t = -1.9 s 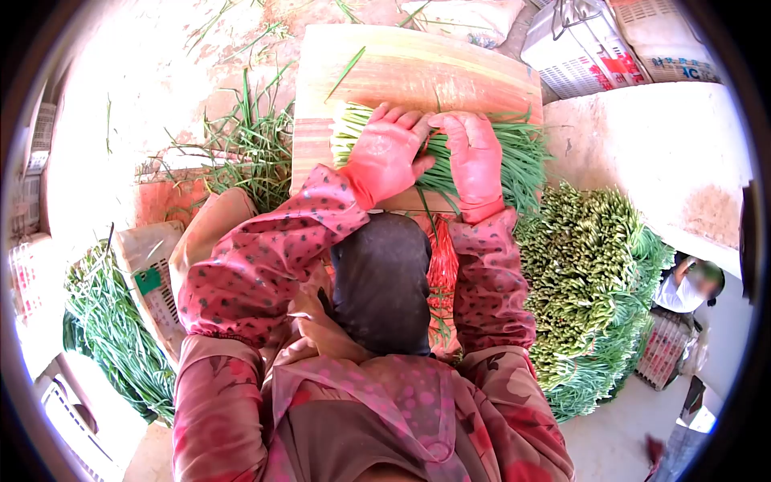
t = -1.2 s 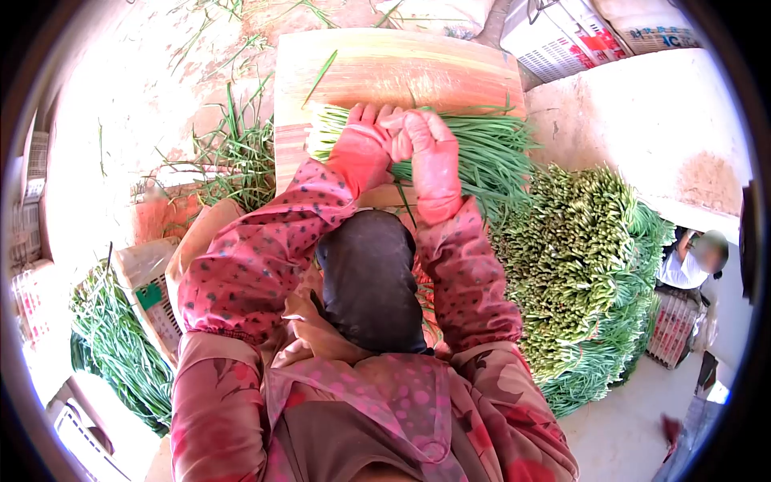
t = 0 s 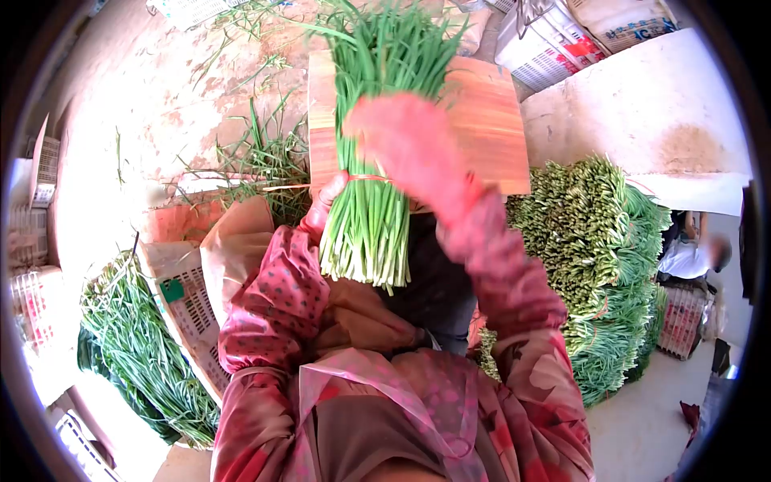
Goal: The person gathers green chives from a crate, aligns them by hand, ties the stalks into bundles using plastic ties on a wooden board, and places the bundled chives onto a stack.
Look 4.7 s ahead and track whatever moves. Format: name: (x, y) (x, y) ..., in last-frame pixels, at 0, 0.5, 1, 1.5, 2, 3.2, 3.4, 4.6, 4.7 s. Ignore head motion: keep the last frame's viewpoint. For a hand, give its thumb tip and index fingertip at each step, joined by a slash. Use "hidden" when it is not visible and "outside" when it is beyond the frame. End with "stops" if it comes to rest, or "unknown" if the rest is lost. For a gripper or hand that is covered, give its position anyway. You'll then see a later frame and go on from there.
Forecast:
chive bundle tied with a red tie: (376, 139) (344, 153) (329, 163) (329, 172) (331, 178) (312, 173) stops
left hand: (329, 168)/(375, 170) (319, 194)/(366, 189) (314, 208)/(358, 186) (293, 216)/(357, 196) (289, 207)/(371, 206) (276, 195)/(325, 183) (277, 197)/(325, 182) (307, 191)/(349, 182) (306, 194)/(349, 184)
right hand: (380, 137)/(377, 115) (361, 155)/(381, 151) (335, 189)/(353, 176) (375, 212)/(380, 186) (358, 299)/(364, 275) (378, 370)/(378, 362) (357, 308)/(356, 286) (359, 237)/(381, 199) (353, 241)/(380, 199)

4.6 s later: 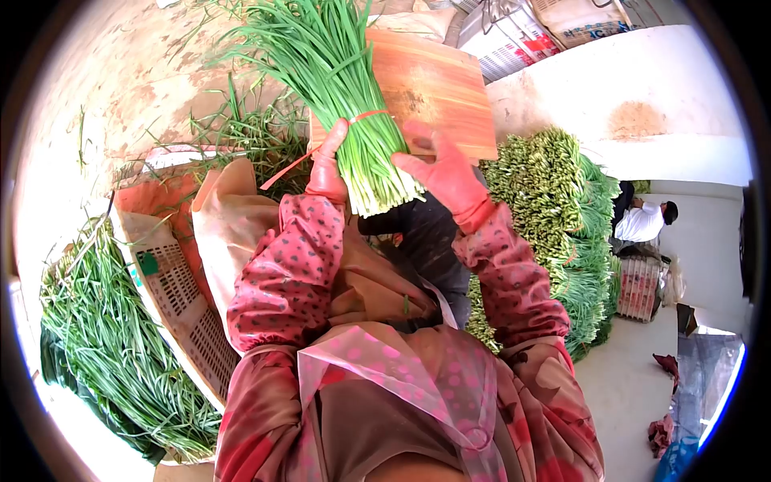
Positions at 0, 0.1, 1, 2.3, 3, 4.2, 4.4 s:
chive bundle tied with a red tie: (349, 99) (348, 102) (353, 107) (313, 91) (322, 96) (338, 100) (319, 96)
thin chive leaf: hidden hidden hidden hidden hidden (394, 222) (421, 231)
left hand: (339, 121)/(375, 119) (340, 122)/(376, 120) (357, 126)/(382, 125) (308, 105)/(340, 98) (319, 111)/(344, 104) (329, 117)/(354, 110) (306, 112)/(337, 102)
right hand: (397, 157)/(408, 131) (385, 165)/(401, 136) (400, 174)/(396, 159) (462, 270)/(464, 263) (415, 223)/(417, 218) (408, 228)/(416, 227) (462, 271)/(467, 268)

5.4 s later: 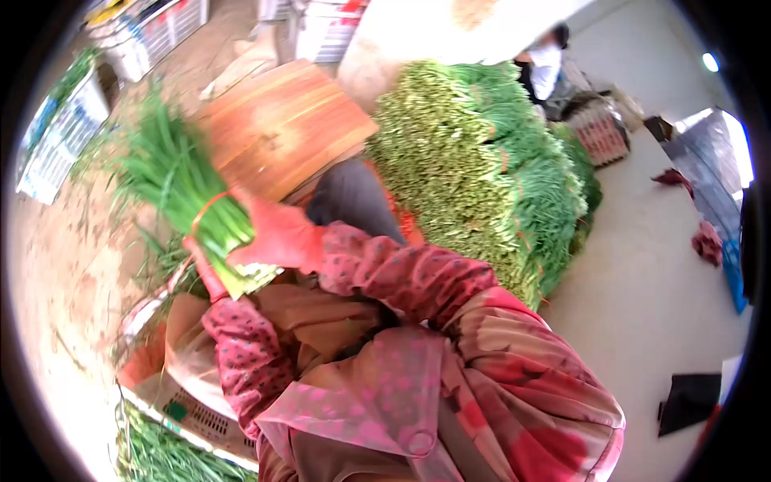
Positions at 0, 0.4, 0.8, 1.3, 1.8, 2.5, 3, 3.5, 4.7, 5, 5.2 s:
chive bundle tied with a red tie: (195, 193) (234, 203) (243, 215) (247, 210) (243, 210) (247, 213) (247, 213) (248, 212) (270, 170) (267, 170) (252, 160)
single chive stalk: hidden hidden hidden (284, 259) (308, 281) (320, 284) (318, 284) (312, 283) (408, 63) (296, 161) (272, 159)
left hand: (187, 238)/(210, 209) (240, 237)/(260, 223) (264, 237)/(266, 227) (268, 237)/(267, 226) (252, 233)/(264, 217) (287, 240)/(272, 230) (283, 239)/(271, 227) (268, 236)/(268, 230) (264, 213)/(262, 189) (227, 201)/(210, 183) (205, 190)/(192, 175)
right hand: (237, 261)/(239, 188) (267, 240)/(272, 208) (278, 237)/(283, 217) (289, 275)/(293, 269) (318, 279)/(325, 278) (352, 314)/(356, 312) (358, 281)/(368, 273) (313, 289)/(319, 293) (378, 103)/(362, 93) (279, 182)/(271, 177) (258, 173)/(252, 170)

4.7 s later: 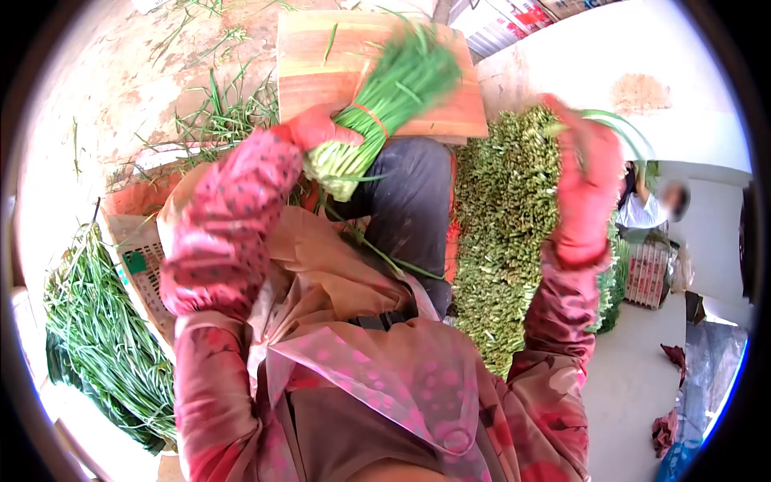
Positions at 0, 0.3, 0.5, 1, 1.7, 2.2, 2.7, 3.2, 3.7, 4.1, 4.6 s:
chive bundle tied with a red tie: (385, 106) (377, 104) (374, 85) (370, 92) (368, 101) stops
single chive stalk: (606, 120) (422, 115) (398, 97) (395, 83) (394, 91) (390, 96) (389, 96) (385, 89) (380, 91) (376, 99) hidden
left hand: (361, 139)/(371, 117) (326, 105)/(319, 79) (315, 80)/(313, 58) (348, 81)/(340, 83) (348, 97)/(343, 102) (341, 94)/(343, 93) (341, 103)/(344, 103) (331, 97)/(334, 92) (334, 100)/(338, 96) (341, 103)/(340, 103) (321, 99)/(316, 103)
right hand: (559, 128)/(553, 109) (394, 122)/(389, 112) (376, 100)/(372, 94) (376, 83)/(376, 81) (373, 89)/(376, 90) (368, 95)/(370, 95) (367, 96)/(372, 98) (350, 95)/(353, 92) (354, 90)/(348, 98) (359, 102)/(362, 101) (369, 107)/(370, 95)

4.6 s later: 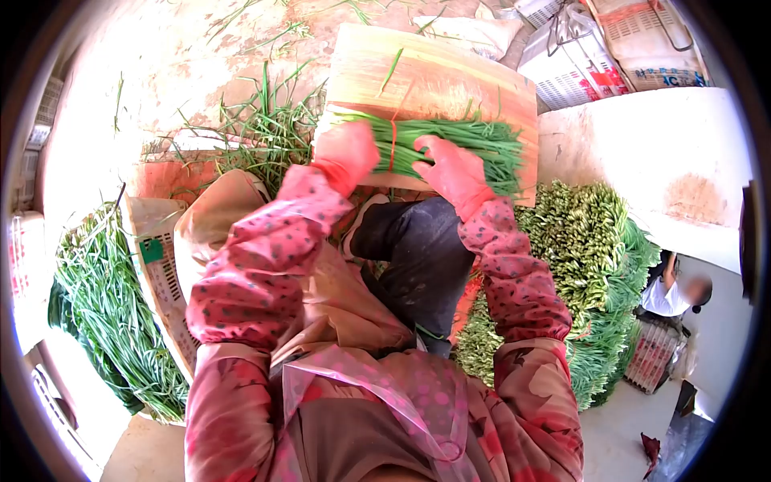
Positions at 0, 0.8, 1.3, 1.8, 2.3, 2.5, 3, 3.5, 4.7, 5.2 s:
chive bundle tied with a red tie: (417, 147) (411, 138) (357, 136) (364, 89) (440, 29) (407, 75) (515, 126) (476, 188) (591, 391) (560, 373)
left hand: (366, 143)/(360, 145) (337, 188)/(335, 185) (334, 181)/(380, 211) (362, 159)/(376, 115) (449, 145)/(454, 81) (438, 163)/(444, 134) (479, 194)/(486, 140) (451, 250)/(468, 206) (616, 386)/(634, 343) (510, 266)/(503, 251)
right hand: (416, 163)/(421, 148) (396, 158)/(395, 108) (373, 171)/(365, 101) (429, 206)/(436, 139) (453, 160)/(481, 106) (434, 163)/(453, 127) (465, 205)/(479, 157) (525, 289)/(516, 275) (600, 435)/(606, 400) (564, 385)/(551, 377)

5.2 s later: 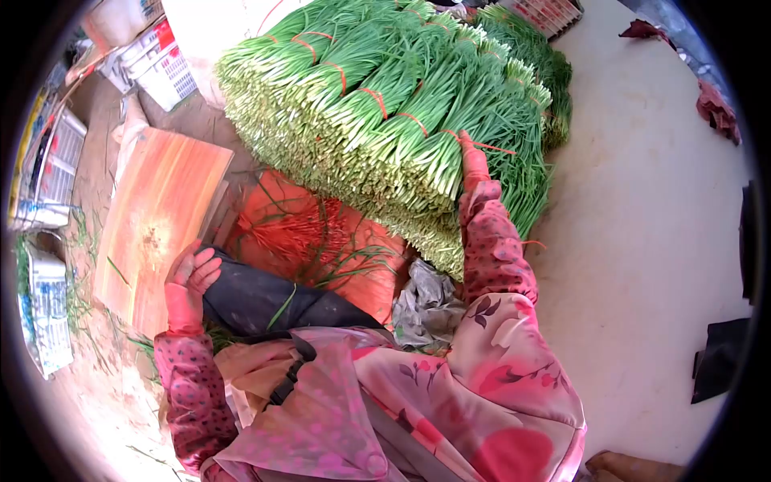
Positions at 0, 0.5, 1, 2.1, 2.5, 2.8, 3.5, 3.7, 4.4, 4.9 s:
red plastic tie: hidden hidden hidden (145, 223) (145, 239) (149, 249) hidden hidden hidden hidden
left hand: (187, 254)/(196, 242) (146, 309)/(156, 295) (150, 348)/(153, 338) (171, 377)/(170, 366) (207, 465)/(205, 456) outside outside outside outside outside
right hand: (462, 131)/(453, 144) (347, 160)/(348, 160) (266, 261)/(269, 263) (147, 241)/(148, 240) (177, 253)/(171, 255) (179, 256)/(168, 249) outside outside outside outside

